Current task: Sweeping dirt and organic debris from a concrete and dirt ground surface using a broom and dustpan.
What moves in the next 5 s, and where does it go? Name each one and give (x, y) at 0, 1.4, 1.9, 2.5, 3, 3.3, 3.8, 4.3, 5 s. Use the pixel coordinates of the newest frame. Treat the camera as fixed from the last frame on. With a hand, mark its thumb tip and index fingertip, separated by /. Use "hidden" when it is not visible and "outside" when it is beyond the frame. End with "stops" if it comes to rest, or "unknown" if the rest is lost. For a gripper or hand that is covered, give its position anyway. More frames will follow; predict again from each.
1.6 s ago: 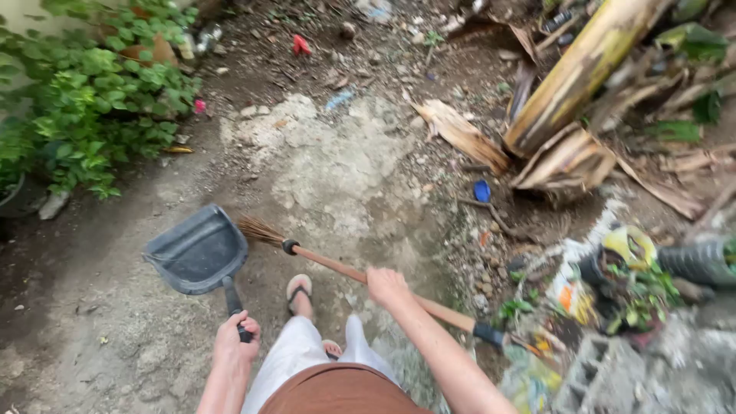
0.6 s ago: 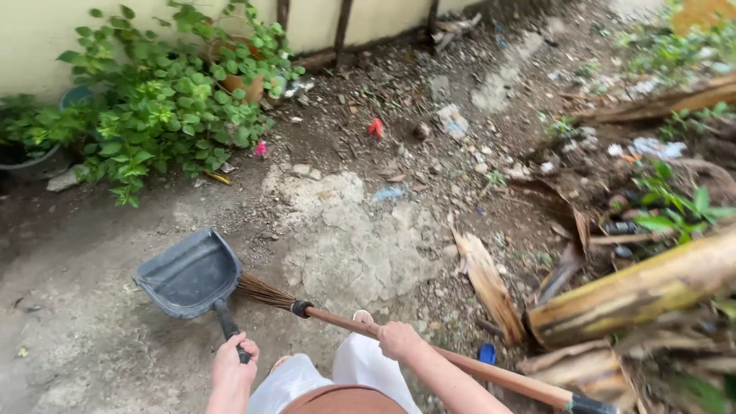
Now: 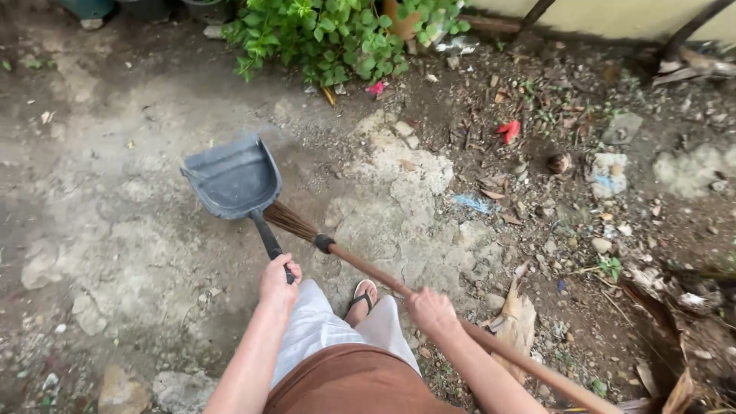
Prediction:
wooden-handled stick broom: (389, 281) (406, 249) (353, 250) (391, 241) (337, 181) (420, 210) (412, 256) (432, 275) (370, 247)
dark gray dustpan: (236, 185) (268, 217) (254, 217) (253, 200) (246, 207) (261, 210) (288, 188) (260, 186) (267, 176)
left hand: (288, 254)/(285, 259) (299, 287)/(296, 293) (297, 294)/(296, 300) (298, 284)/(299, 288) (297, 300)/(296, 308) (303, 300)/(301, 308) (313, 281)/(317, 286) (297, 284)/(295, 290) (303, 272)/(304, 279)
right hand: (419, 301)/(397, 279) (416, 279)/(418, 269) (376, 280)/(377, 267) (407, 280)/(412, 267) (353, 198)/(356, 201) (426, 231)/(430, 226) (428, 293)/(433, 282) (454, 315)/(457, 303) (388, 275)/(388, 263)

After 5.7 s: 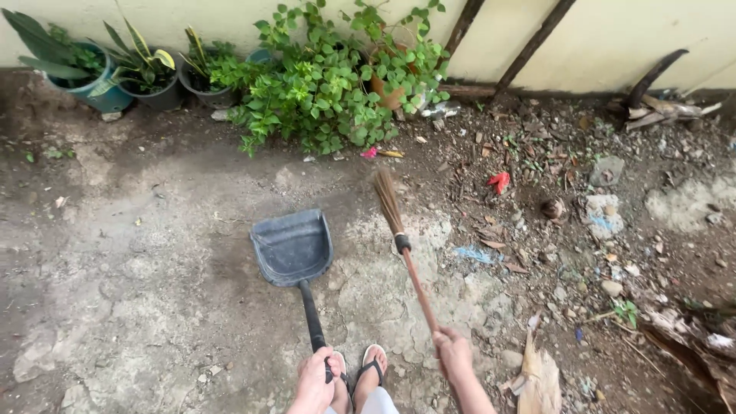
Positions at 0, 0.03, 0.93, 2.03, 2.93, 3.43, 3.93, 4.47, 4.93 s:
wooden-handled stick broom: (425, 305) (420, 305) (397, 318) (421, 305) (431, 334) (409, 322) (431, 300) (401, 341) (465, 322)
dark gray dustpan: (293, 253) (294, 254) (313, 248) (302, 264) (283, 271) (291, 261) (274, 255) (288, 264) (289, 271)
left hand: (328, 346)/(328, 354) (328, 347)/(328, 355) (330, 342)/(335, 348) (354, 328)/(353, 335) (341, 355)/(341, 361) (343, 352)/(343, 360) (335, 358)/(334, 363) (347, 358)/(344, 366) (348, 368)/(345, 373)
right hand: (436, 336)/(437, 329) (431, 336)/(431, 329) (410, 336)/(397, 337) (436, 317)/(422, 337) (444, 363)/(439, 347) (427, 364)/(424, 344) (434, 313)/(431, 301) (428, 383)/(426, 364) (472, 355)/(472, 335)

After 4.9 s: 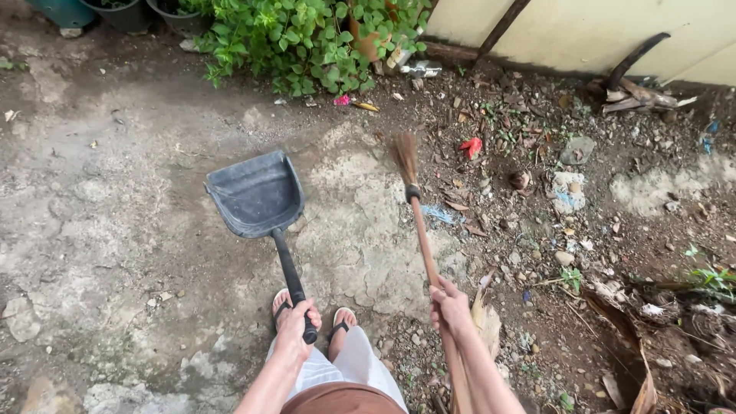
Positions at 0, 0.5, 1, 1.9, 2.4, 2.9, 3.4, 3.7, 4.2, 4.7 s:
wooden-handled stick broom: (429, 260) (418, 318) (401, 265) (406, 229) (420, 267) (372, 289) (433, 271) (413, 279) (416, 283) (397, 281)
dark gray dustpan: (258, 200) (245, 208) (270, 203) (242, 201) (290, 188) (288, 195) (303, 195) (306, 196) (304, 196) (318, 178)
left hand: (312, 298)/(309, 303) (302, 298)/(297, 302) (318, 299)/(315, 304) (286, 304)/(288, 309) (310, 302)/(305, 305) (310, 299)/(303, 301) (314, 296)/(312, 300) (315, 295)/(319, 291) (313, 289)/(315, 293) (317, 272)/(315, 277)
right hand: (432, 289)/(434, 274) (442, 372)/(440, 356) (416, 320)/(417, 303) (408, 261)/(411, 249) (420, 292)/(422, 281) (381, 329)/(384, 310) (433, 306)/(437, 293) (415, 304)/(413, 294) (414, 312)/(415, 303) (393, 315)/(399, 309)

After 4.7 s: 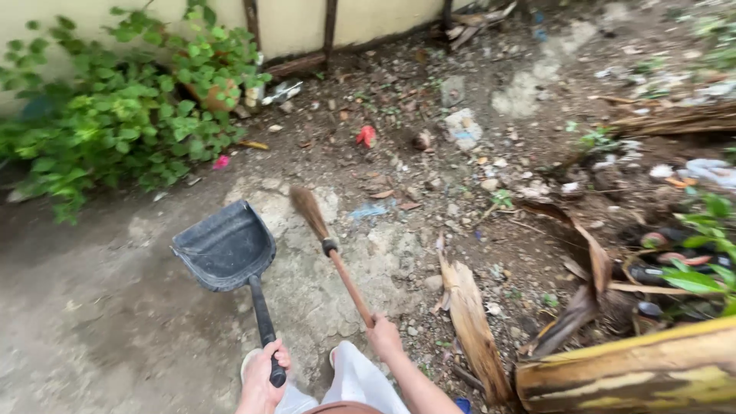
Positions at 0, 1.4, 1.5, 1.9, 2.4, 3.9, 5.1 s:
wooden-handled stick broom: (355, 296) (370, 265) (366, 275) (341, 288) (311, 342) (185, 303) hidden
dark gray dustpan: (228, 252) (236, 202) (247, 191) (293, 167) (346, 160) (271, 161) (276, 130)
left hand: (278, 336)/(278, 342) (247, 294)/(246, 299) (251, 284)/(249, 289) (271, 239)/(268, 247) (287, 226)/(281, 228) (218, 214)/(214, 215) (228, 186)/(222, 186)
right hand: (368, 327)/(372, 318) (363, 259)/(365, 261) (356, 264)/(358, 267) (335, 292)/(341, 285) (276, 372)/(297, 373) (127, 344)/(156, 344) unknown

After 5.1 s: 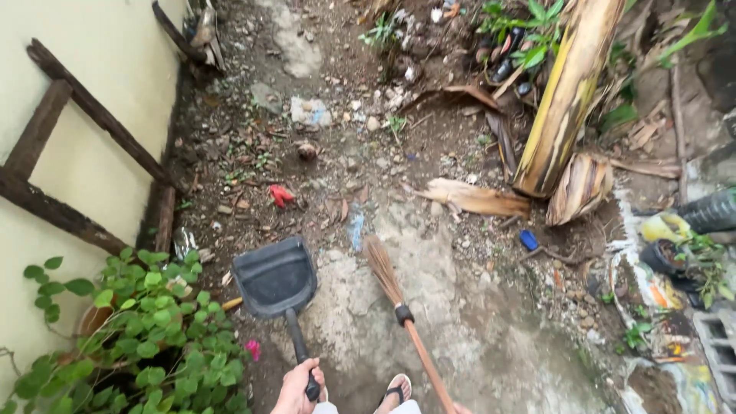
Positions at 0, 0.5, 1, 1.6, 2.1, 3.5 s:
wooden-handled stick broom: hidden hidden (454, 248) (459, 155) (430, 127) (365, 244)
dark gray dustpan: (276, 282) (307, 255) (316, 220) (314, 177) (301, 215) outside
left hand: (316, 357)/(315, 363) (357, 305)/(354, 312) (364, 260)/(361, 267) (355, 213)/(358, 217) (372, 232)/(375, 235) outside

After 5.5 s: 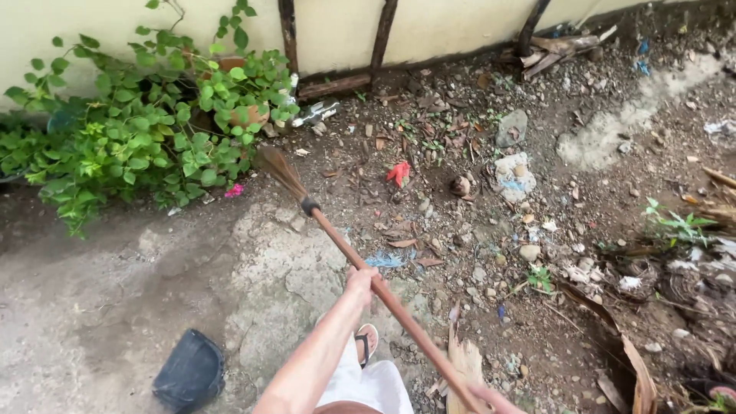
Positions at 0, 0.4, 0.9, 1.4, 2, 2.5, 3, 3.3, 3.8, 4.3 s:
wooden-handled stick broom: (366, 271) (366, 272) (413, 269) (449, 293) (455, 302) (427, 293) (442, 278) (447, 252) (441, 256) (431, 261)
left hand: (375, 265)/(366, 264) (385, 280)/(386, 283) (426, 291)/(419, 290) (466, 328)/(457, 317) (467, 329)/(459, 327) (440, 315)/(432, 311) (443, 294)/(438, 293) (445, 277)/(443, 283) (431, 276)/(429, 283) (424, 283)/(423, 289)

